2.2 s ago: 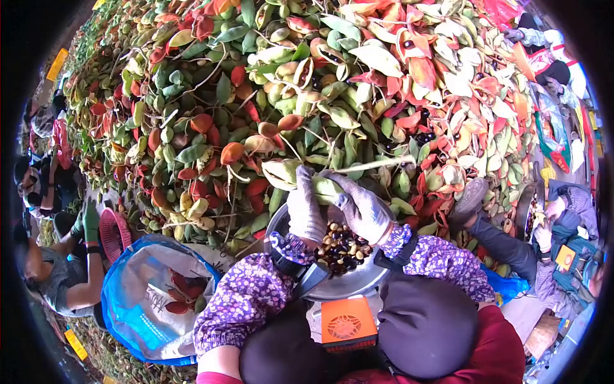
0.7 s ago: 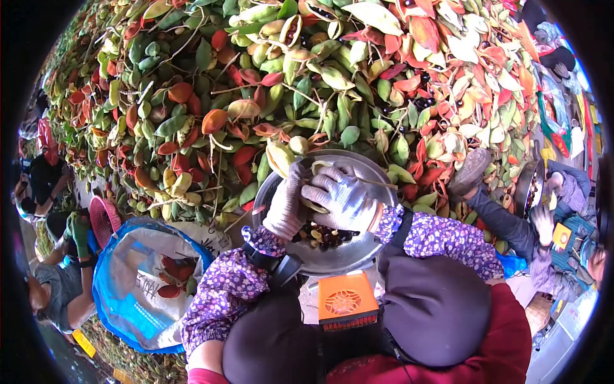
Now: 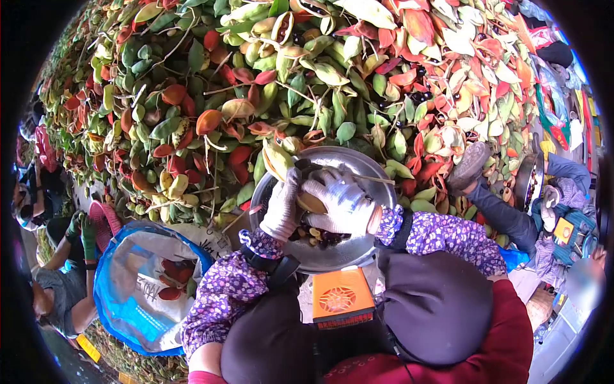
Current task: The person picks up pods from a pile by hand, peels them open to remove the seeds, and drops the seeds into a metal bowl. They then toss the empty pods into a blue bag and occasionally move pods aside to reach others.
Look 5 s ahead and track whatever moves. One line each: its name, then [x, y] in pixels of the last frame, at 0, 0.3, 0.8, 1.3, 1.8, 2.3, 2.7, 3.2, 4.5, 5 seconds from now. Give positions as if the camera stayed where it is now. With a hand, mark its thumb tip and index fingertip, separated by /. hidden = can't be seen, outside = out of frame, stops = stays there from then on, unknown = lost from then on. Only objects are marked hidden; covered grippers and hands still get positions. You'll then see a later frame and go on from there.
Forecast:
green pod cluster on a long stem: [293, 173] [290, 177] [291, 173] [286, 171] [286, 174] [293, 168] [291, 171] [289, 167] [283, 180] [227, 178]
left hand: [292, 170]/[307, 166] [298, 175]/[307, 172] [304, 171]/[311, 166] [309, 179]/[311, 171] [301, 188]/[296, 175] [301, 180]/[300, 166] [279, 199]/[287, 172] [293, 175]/[289, 180] [281, 200]/[280, 175] [253, 249]/[262, 174]
right hand: [309, 219]/[306, 190] [318, 223]/[311, 196] [313, 221]/[306, 183] [309, 225]/[308, 210] [315, 173]/[310, 151] [304, 179]/[298, 173] [308, 192]/[312, 152] [312, 181]/[308, 155] [289, 172]/[270, 142] [334, 198]/[298, 128]

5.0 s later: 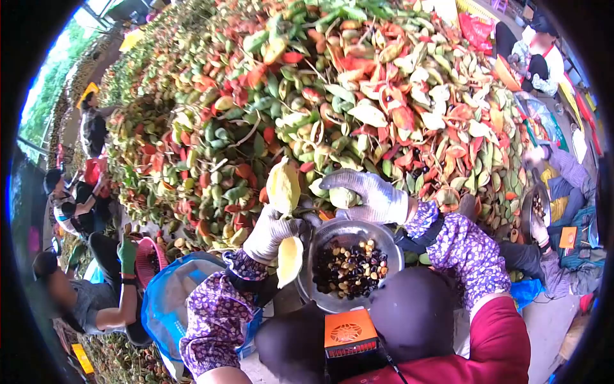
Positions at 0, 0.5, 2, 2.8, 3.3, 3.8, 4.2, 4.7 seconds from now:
green pod cluster on a long stem: [297, 204] outside [351, 377] [293, 328] [304, 315] [315, 305] [332, 313] [322, 331]
left hand: [305, 229]/[310, 205] [277, 382]/[305, 334] [314, 275]/[327, 263] [314, 288]/[327, 276] [305, 273]/[332, 255] [323, 272]/[319, 260] [348, 286]/[343, 272] [307, 280]/[329, 267]
right hand: [340, 217]/[324, 186] [360, 325]/[335, 259] [350, 330]/[356, 300] [336, 291]/[333, 277] [329, 285]/[326, 280] [341, 289]/[329, 279] [331, 278]/[334, 272] [343, 289]/[337, 282]

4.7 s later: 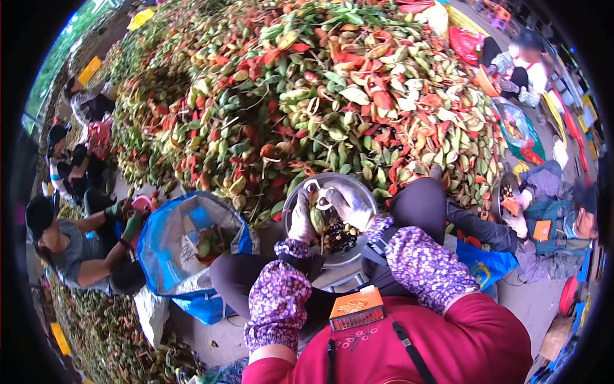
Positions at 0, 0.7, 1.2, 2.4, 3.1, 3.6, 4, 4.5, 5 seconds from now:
green pod cluster on a long stem: [317, 206] [325, 202] [322, 197] [190, 194] [223, 237] [223, 225] stops
left hand: [302, 191]/[319, 187] [326, 201]/[326, 190] [317, 193]/[327, 194] [196, 206]/[191, 201] [219, 228]/[215, 226] [323, 173]/[324, 169] [323, 184]/[325, 185] [321, 181]/[324, 184] [312, 187]/[316, 190]
right hand: [331, 195]/[326, 190] [330, 202]/[325, 191] [328, 203]/[332, 192] [380, 173]/[375, 166] [372, 157]/[370, 152] [359, 157]/[364, 157] [355, 164]/[351, 160] [348, 155]/[348, 152] [346, 151]/[348, 153]

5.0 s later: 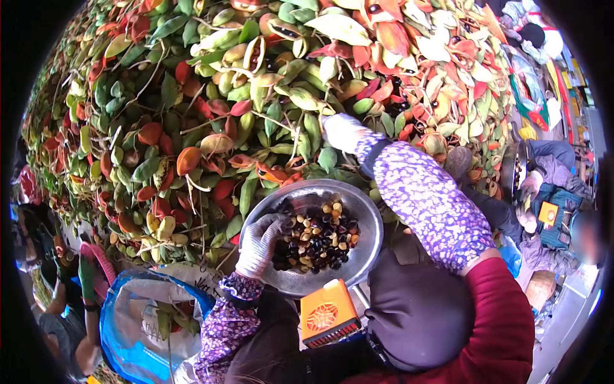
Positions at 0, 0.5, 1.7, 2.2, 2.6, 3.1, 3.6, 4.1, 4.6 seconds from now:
yellow-green pod: hidden [350, 126] hidden [288, 234] [289, 227] [278, 238] [287, 242] [288, 243] [292, 242]
left hand: [279, 222]/[286, 219] [280, 224]/[287, 221] [258, 209]/[288, 196] [264, 217]/[283, 210] [261, 211]/[277, 202] [259, 214]/[271, 217] [272, 215]/[280, 213] [275, 217]/[286, 215] [285, 216]/[294, 217]
right hand: [325, 125]/[326, 126] [338, 128]/[342, 132] [297, 252]/[279, 227] [299, 251]/[290, 235] [322, 219]/[320, 204] [379, 149]/[377, 144] [378, 124]/[387, 117] [397, 162]/[390, 158] [382, 120]/[384, 114]

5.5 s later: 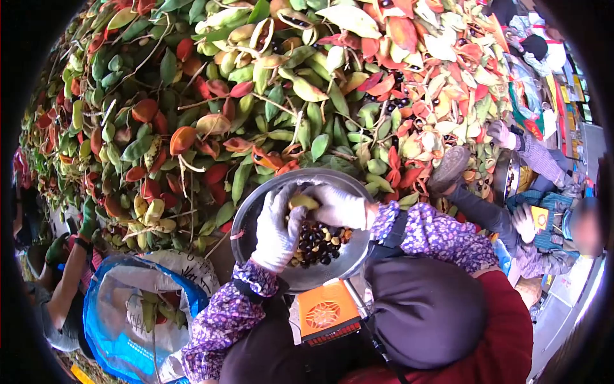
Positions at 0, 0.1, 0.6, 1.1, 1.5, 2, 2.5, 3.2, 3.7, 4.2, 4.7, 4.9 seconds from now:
yellow-green pod: [264, 232] [261, 233] [242, 235] [153, 368] hidden hidden hidden hidden hidden hidden hidden hidden
small green pod: [303, 202] [304, 204] [248, 222] [141, 354] hidden hidden hidden hidden hidden hidden hidden hidden
red pod cluster: [381, 86] [381, 86] [381, 86] [388, 90] [394, 93] [310, 187] [304, 206] [283, 213] [297, 204] [300, 215] [256, 217] [209, 241]
left hand: [302, 207]/[292, 186] [306, 212]/[296, 192] [233, 224]/[228, 216] [135, 354]/[126, 349] [148, 311]/[143, 304] [311, 199]/[315, 180] [286, 194]/[303, 189] [269, 196]/[279, 196] [289, 195]/[288, 188] [312, 217]/[301, 205] [248, 209]/[242, 202] [201, 226]/[199, 221]
right hand: [303, 215]/[291, 201] [307, 218]/[291, 201] [333, 194]/[314, 171] [386, 90]/[376, 77] [397, 104]/[392, 94] [322, 206]/[315, 185] [316, 213]/[302, 194] [308, 244]/[299, 231] [303, 207]/[298, 187] [311, 232]/[304, 219] [369, 112]/[370, 105] [364, 105]/[374, 88]

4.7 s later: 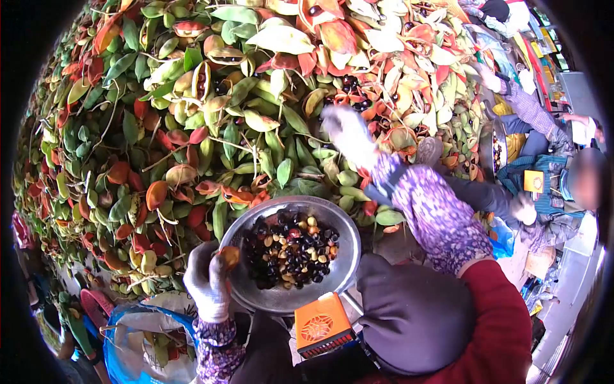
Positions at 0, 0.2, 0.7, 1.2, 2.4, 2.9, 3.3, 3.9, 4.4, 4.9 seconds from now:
red pod cluster: [228, 257] [192, 286] [142, 376] [170, 369] [176, 354] stops
handful of black seeds: [350, 84] [350, 84] [350, 84] [350, 84] [350, 84] [350, 84] [350, 84] hidden hidden [347, 99]
left hand: [216, 254]/[212, 247] [179, 275]/[179, 270] [135, 374]/[135, 369] [154, 363]/[150, 363] [261, 280]/[256, 263] [262, 284]/[257, 267] [270, 288]/[264, 273] [289, 278]/[285, 264] stops
right hand: [320, 129]/[322, 121] [323, 119]/[330, 98] [319, 117]/[323, 108] [344, 119]/[342, 115] [344, 113]/[365, 100] [351, 107]/[360, 102] [347, 111]/[354, 108] [338, 90]/[344, 84] [336, 123]/[338, 123] [336, 104]/[336, 100]

